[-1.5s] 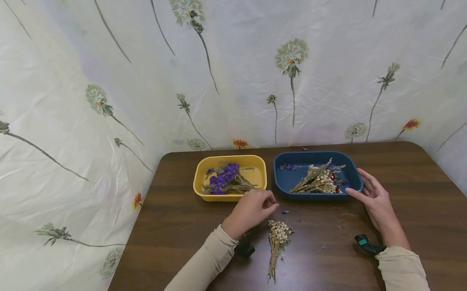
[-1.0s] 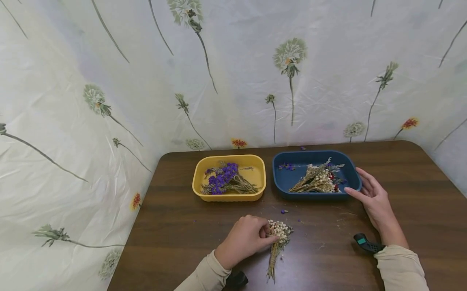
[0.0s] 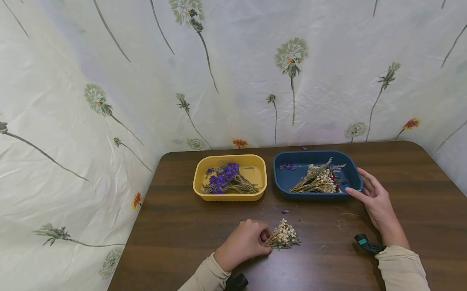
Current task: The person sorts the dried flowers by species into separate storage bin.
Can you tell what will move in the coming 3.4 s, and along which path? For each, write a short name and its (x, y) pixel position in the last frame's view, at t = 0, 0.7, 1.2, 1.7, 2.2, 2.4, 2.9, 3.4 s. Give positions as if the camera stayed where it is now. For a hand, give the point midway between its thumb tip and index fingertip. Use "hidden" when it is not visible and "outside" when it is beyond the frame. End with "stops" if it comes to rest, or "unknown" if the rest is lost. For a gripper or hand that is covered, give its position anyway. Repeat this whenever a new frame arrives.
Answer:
bunch of white dried flowers: (280, 237) (283, 228) (284, 207) (288, 186) (296, 169) (300, 167) (307, 165) (313, 169)
left hand: (277, 240) (279, 231) (281, 211) (285, 193) (294, 176) (297, 174) (305, 169) (307, 172)

